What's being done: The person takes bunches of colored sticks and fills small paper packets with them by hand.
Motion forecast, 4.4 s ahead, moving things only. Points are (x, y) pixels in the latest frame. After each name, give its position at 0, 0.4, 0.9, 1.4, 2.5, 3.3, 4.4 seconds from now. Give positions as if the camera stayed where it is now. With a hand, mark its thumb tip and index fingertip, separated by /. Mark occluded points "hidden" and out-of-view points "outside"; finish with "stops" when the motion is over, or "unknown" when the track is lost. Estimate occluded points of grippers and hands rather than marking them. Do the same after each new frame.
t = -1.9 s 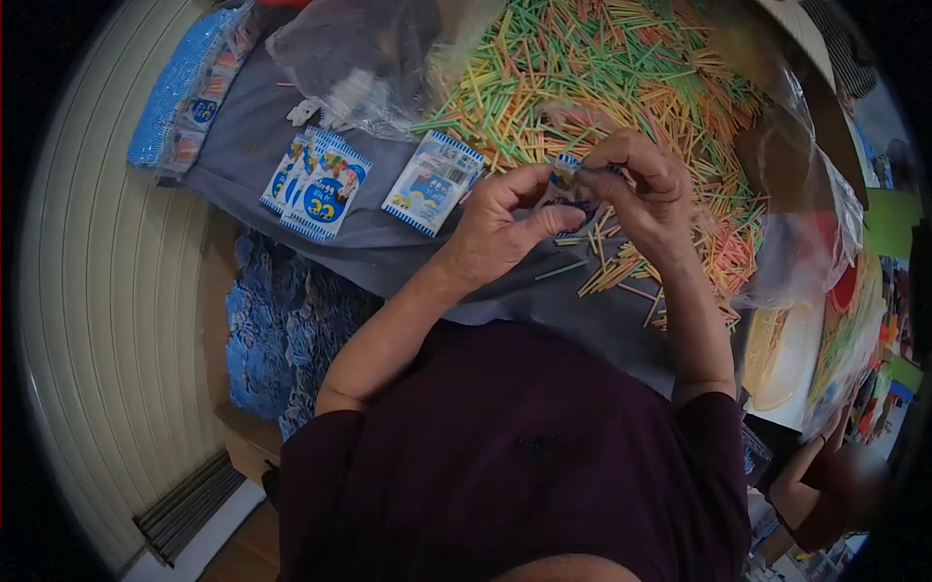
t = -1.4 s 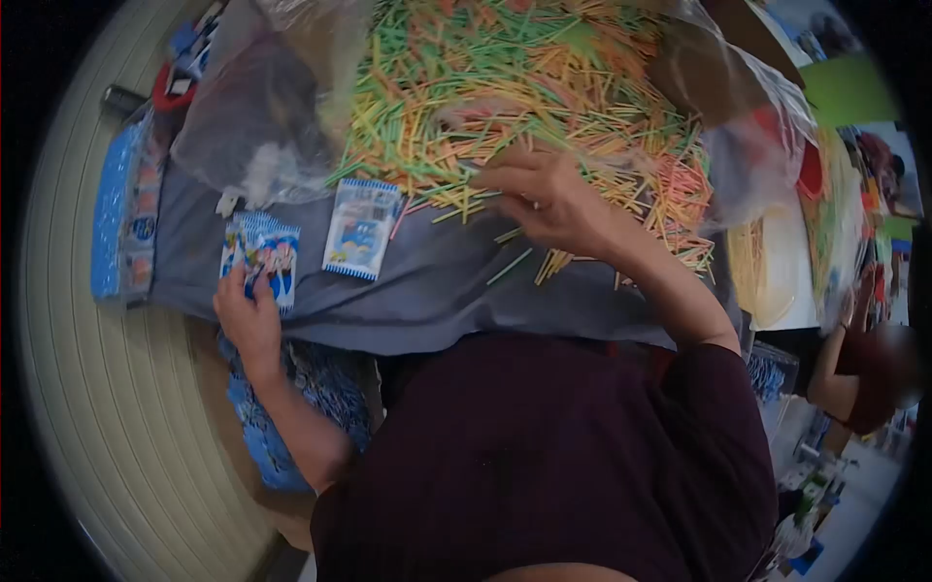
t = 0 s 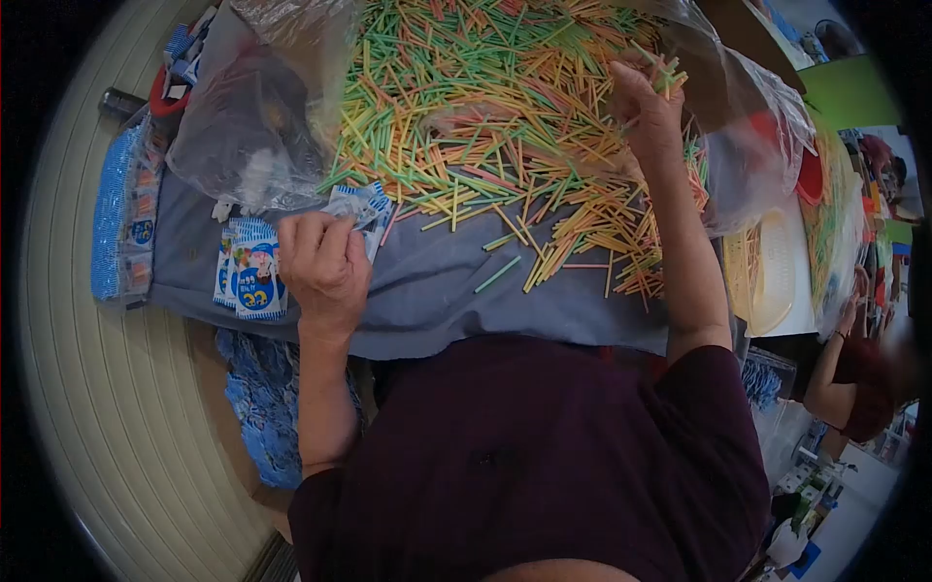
blue and white packet: (351, 215) (354, 218) (463, 188) (511, 150) (481, 156) (415, 233) (264, 265)
bunch of colored sticks: (663, 76) (630, 107) (652, 95) (584, 121) hidden hidden hidden
left hand: (350, 227)/(350, 215) (355, 240)/(352, 231) (439, 202)/(439, 195) (502, 166)/(495, 152) (461, 151)/(471, 139) (414, 232)/(405, 213) (242, 264)/(230, 236)
right hand: (626, 62)/(620, 69) (595, 88)/(582, 93) (639, 62)/(614, 64) (592, 78)/(518, 95) (472, 184)/(441, 96) (409, 231)/(372, 220) (610, 160)/(590, 121)

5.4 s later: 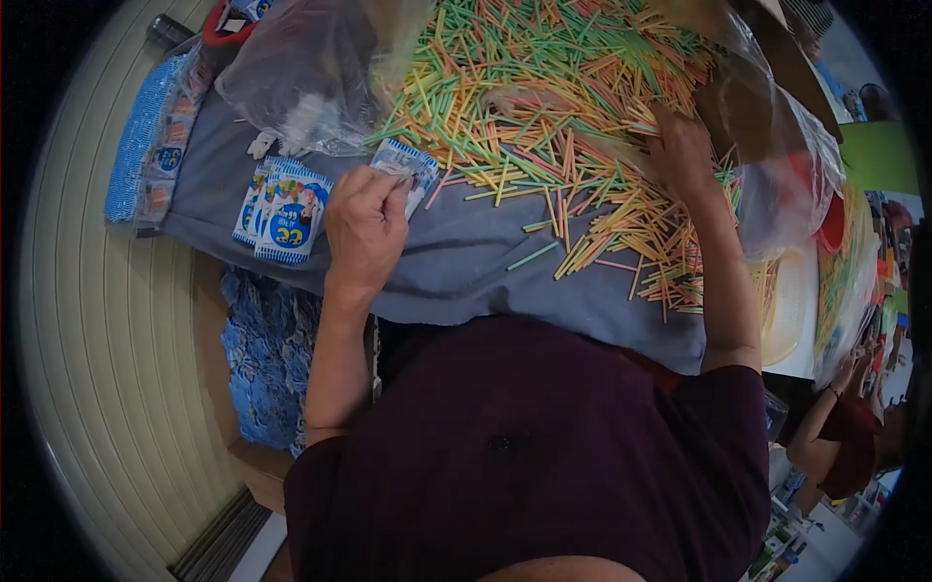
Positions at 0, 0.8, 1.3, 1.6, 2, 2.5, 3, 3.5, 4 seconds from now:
blue and white packet: (399, 175) (455, 154) (546, 141) (544, 138) (535, 136) (560, 114) (588, 84) (544, 197) (558, 172)
bunch of colored sticks: (651, 124) (684, 98) (654, 99) (666, 95) (612, 96) (615, 80) hidden hidden hidden
left hand: (401, 195)/(401, 183) (441, 170)/(433, 165) (536, 158)/(534, 147) (529, 155)/(523, 144) (522, 148)/(519, 141) (547, 120)/(548, 108) (565, 89)/(570, 78) (551, 115)/(562, 113) (538, 195)/(542, 158)
right hand: (649, 133)/(650, 110) (677, 67)/(645, 69) (629, 74)/(573, 77) (669, 65)/(596, 54) (571, 77)/(511, 86) (595, 47)/(526, 61) (624, 40)/outside (554, 114)/(541, 80) (592, 156)/(587, 143)

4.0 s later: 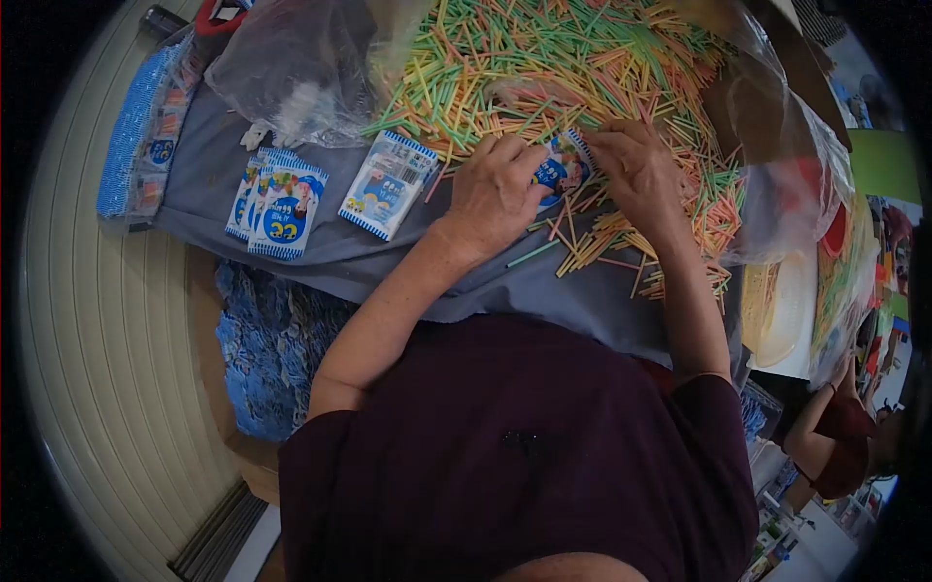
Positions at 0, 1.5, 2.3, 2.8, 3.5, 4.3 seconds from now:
blue and white packet: (562, 167) (286, 204) stops
blue and white packet: (387, 185) (387, 185) (398, 174) (400, 167) (395, 166) (388, 166)
bunch of colored sticks: hidden hidden hidden (709, 154) (676, 94) (714, 91)
left hand: (542, 191)/(546, 153) (292, 206)/(271, 192) (414, 192)/(414, 180) (404, 181)/(411, 175) (391, 192)/(396, 173) (382, 190)/(380, 182)
right hand: (598, 152)/(593, 138) (506, 243)/(494, 224) (728, 214)/(719, 185) (709, 154)/(715, 134) (651, 79)/(644, 75) (706, 61)/(690, 57)

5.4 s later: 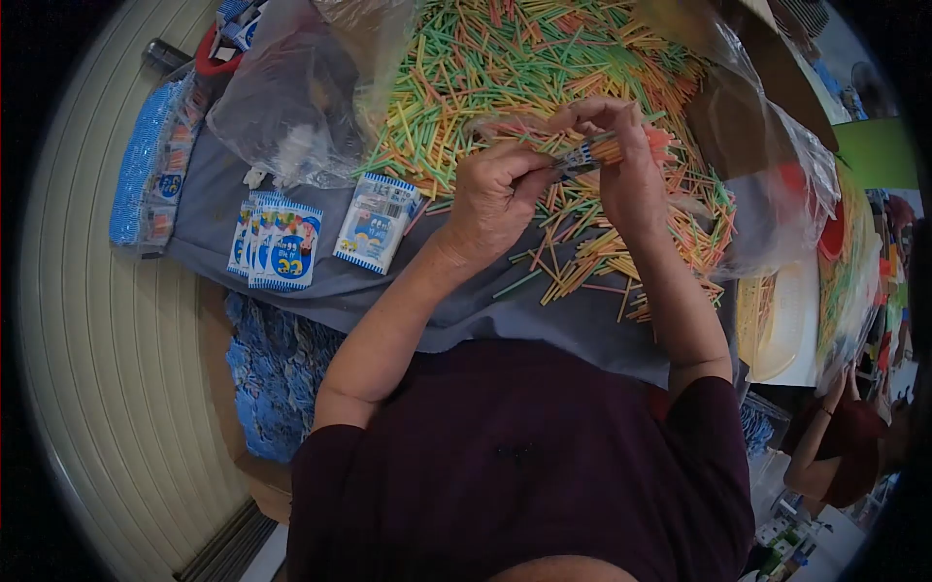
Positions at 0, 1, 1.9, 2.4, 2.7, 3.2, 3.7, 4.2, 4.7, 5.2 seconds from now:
blue and white packet: (568, 160) (584, 137) (477, 218) (383, 278) (294, 259) (296, 246) stops
blue and white packet: (376, 223) (376, 223) (376, 223) (376, 223) (376, 223) (376, 223) (381, 209) (385, 206) (377, 207) (504, 185)
bunch of colored sticks: (626, 147) (608, 132) hidden hidden hidden hidden hidden hidden hidden hidden
bunch of colored sticks: hidden hidden hidden hidden hidden hidden hidden (677, 92) (663, 114) (631, 157)
left hand: (552, 175)/(554, 164) (558, 155)/(564, 138) (485, 223)/(485, 208) (403, 293)/(393, 275) (307, 266)/(303, 255) (369, 222)/(344, 189) (387, 225)/(386, 219) (378, 225)/(386, 210) (369, 233)/(370, 222) (497, 203)/(487, 193)
right hand: (622, 106)/(573, 113) (640, 138)/(665, 75) (510, 212)/(481, 193) (425, 282)/(383, 262) (463, 265)/(422, 234) (585, 137)/(604, 111) (639, 135)/(628, 122) (636, 85)/(627, 91) (623, 100)/(611, 86) (658, 125)/(537, 93)

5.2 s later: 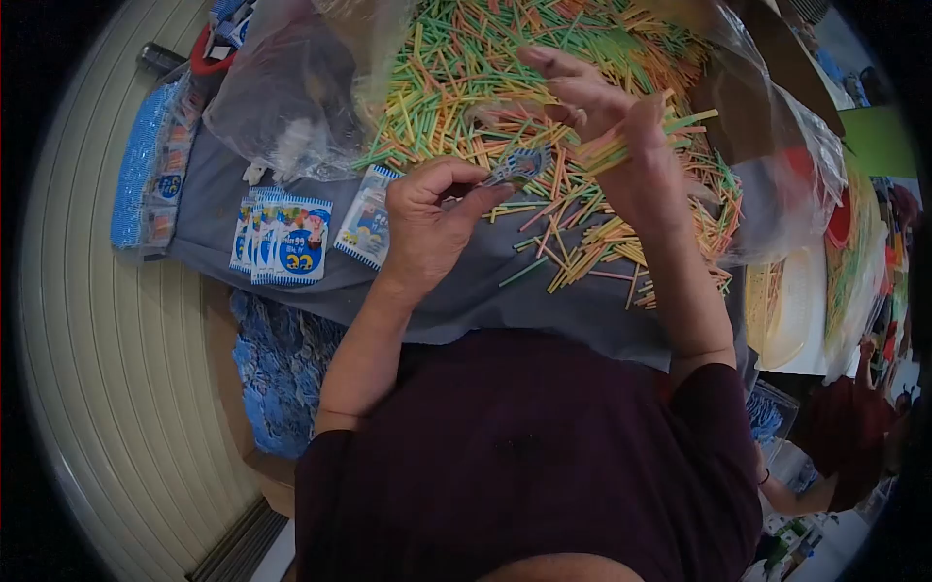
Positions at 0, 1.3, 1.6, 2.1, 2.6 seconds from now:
blue and white packet: (507, 172) (565, 142) (584, 118) (466, 238) (302, 236)
bunch of colored sticks: (638, 138) (603, 119) hidden hidden hidden
left hand: (500, 190)/(490, 179) (562, 165)/(564, 144) (576, 140)/(580, 115) (458, 240)/(461, 220) (291, 233)/(269, 205)
right hand: (665, 105)/(538, 75) (564, 129)/(506, 95) (641, 82)/(584, 18) (481, 239)/(456, 203) (626, 133)/(627, 113)

